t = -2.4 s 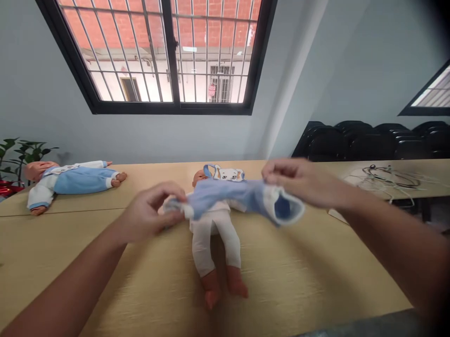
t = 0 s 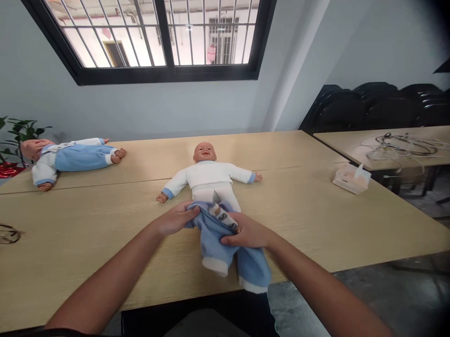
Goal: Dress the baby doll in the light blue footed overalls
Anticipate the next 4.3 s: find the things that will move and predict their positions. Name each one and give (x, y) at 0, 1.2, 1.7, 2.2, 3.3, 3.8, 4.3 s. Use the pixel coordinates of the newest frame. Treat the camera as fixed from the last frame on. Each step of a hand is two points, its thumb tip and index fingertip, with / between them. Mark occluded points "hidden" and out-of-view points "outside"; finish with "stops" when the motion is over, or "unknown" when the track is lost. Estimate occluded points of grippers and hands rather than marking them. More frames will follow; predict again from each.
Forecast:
light blue overalls: (225, 243) (230, 275) (224, 271) (219, 268) (198, 242) (196, 239) (198, 231)
left hand: (204, 211)/(213, 217) (214, 281)/(221, 276) unknown
right hand: (220, 240)/(215, 229) (236, 304)/(225, 287) (205, 237)/(212, 211) (194, 197)/(201, 204) (191, 207)/(191, 202) (196, 205)/(194, 196) (201, 209)/(199, 213)

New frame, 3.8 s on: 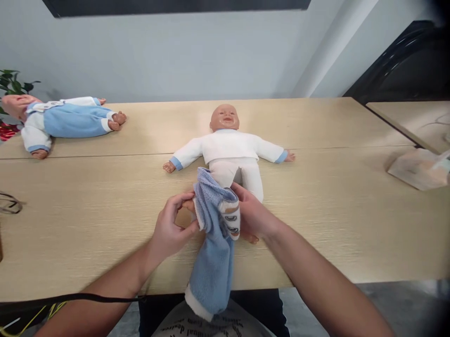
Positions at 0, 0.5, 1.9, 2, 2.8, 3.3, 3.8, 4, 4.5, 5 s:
light blue overalls: (214, 239) (219, 233) (234, 203) (236, 203) (238, 210) (239, 209) (236, 212) (233, 204) (239, 211) (247, 213)
baby doll in white top and leggings: (231, 162) (231, 164) (227, 174) (228, 174) (231, 179) stops
left hand: (198, 218)/(191, 195) (196, 208)/(186, 195) (194, 249)/(182, 247) (194, 250)/(182, 248) (258, 181)/(252, 184) (248, 202)/(244, 190) unknown
right hand: (216, 198)/(211, 182) (225, 204)/(218, 206) (261, 171)/(263, 179) (267, 165)/(269, 178) (274, 176)/(262, 183) (274, 175)/(256, 173) (267, 182)/(254, 176) (258, 190)/(248, 184) (255, 195)/(248, 189) (254, 197)/(258, 198)

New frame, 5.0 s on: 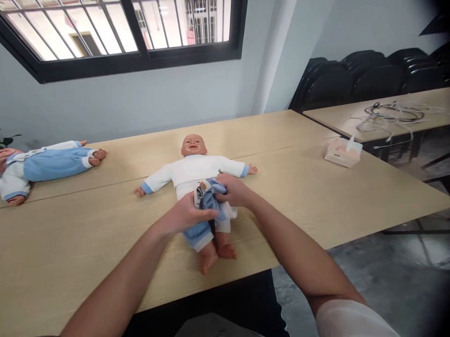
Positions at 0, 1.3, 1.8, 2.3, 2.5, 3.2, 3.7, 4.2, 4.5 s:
light blue overalls: (210, 208) (209, 222) (213, 226) (206, 210) (205, 211) (207, 203) (208, 193) stops
left hand: (221, 210)/(220, 194) (206, 235)/(210, 235) (208, 235)/(218, 235) (196, 202)/(184, 207) (199, 204)/(200, 207) (202, 204)/(198, 183) (211, 217)/(202, 204) (225, 229)/(231, 214) (228, 225)/(233, 208)
right hand: (216, 195)/(219, 195) (227, 177)/(222, 189) (208, 186)/(207, 186) (202, 192)/(198, 182) (206, 189)/(198, 186) (207, 180)/(198, 182) (225, 169)/(222, 174) (243, 187)/(237, 176) (246, 223)/(248, 204)

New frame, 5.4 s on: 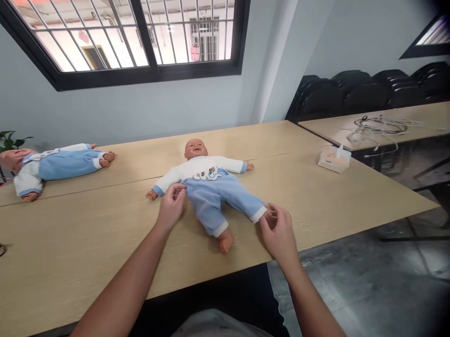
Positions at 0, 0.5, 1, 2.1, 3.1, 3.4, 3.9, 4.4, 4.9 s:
light blue overalls: (218, 192) (216, 194) (216, 196) (220, 198) (199, 202) (195, 202) stops
baby doll in white top and leggings: (207, 181) (206, 183) (206, 183) (211, 187) (201, 186) (197, 186) (196, 185) (196, 186) (195, 190)
left hand: (186, 188)/(184, 186) (193, 195)/(191, 195) (201, 214)/(204, 207) (193, 191)/(189, 188) (213, 262)/(199, 238) (208, 253)/(190, 239) (190, 245)/(179, 241) (182, 242)/(176, 234) (155, 257)/(154, 256)
right hand: (263, 217)/(268, 206) (226, 243)/(225, 226) (251, 205)/(248, 212) (218, 259)/(229, 252) (219, 202)/(214, 208) (209, 201)/(212, 199) (212, 197)/(212, 194) (222, 197)/(217, 196) (224, 194)/(224, 192)

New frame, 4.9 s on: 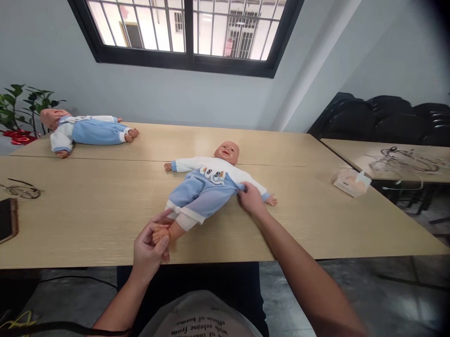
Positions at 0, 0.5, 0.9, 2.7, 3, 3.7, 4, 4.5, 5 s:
light blue overalls: (206, 191) (210, 192) (210, 192) (227, 177) (234, 181) (226, 190) (226, 190) (223, 190) (223, 194)
baby doll in white top and leggings: (213, 181) (214, 181) (216, 181) (229, 177) (232, 175) (225, 180) stops
left hand: (170, 231)/(167, 230) (211, 269)/(208, 246) (185, 222)/(175, 203) (244, 189)/(256, 196) (254, 220)/(265, 221) (236, 228)/(243, 237) (218, 240)/(221, 251) (199, 247)/(205, 244) (202, 183)/(207, 178)
right hand: (237, 191)/(237, 189) (217, 226)/(213, 223) (235, 223)/(223, 222) (223, 203)/(246, 195) (236, 233)/(252, 224) unknown

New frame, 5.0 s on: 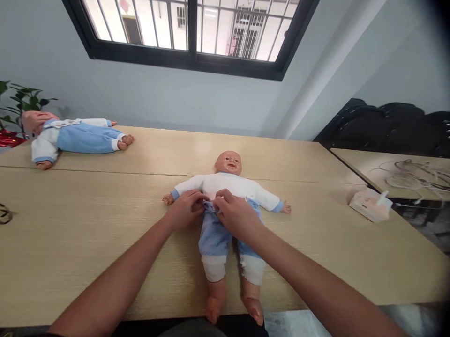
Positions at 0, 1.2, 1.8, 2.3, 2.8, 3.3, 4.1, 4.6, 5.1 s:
light blue overalls: (229, 227) (222, 220) (222, 217) (214, 215) (212, 219) (212, 224) (207, 218) (215, 217) hidden
left hand: (203, 206)/(208, 200) (193, 194)/(195, 190) (190, 198)/(191, 193) (190, 199)/(189, 197) (187, 196)/(184, 194) (186, 189)/(183, 189) (196, 198)/(193, 188) (180, 193)/(183, 191) (171, 185)/(173, 188)
right hand: (218, 207)/(217, 206) (210, 189)/(214, 191) (191, 181)/(182, 179) (201, 175)/(184, 168) (215, 183)/(197, 183) (200, 189)/(192, 195) (187, 180)/(194, 182) (207, 166)/(212, 171) unknown

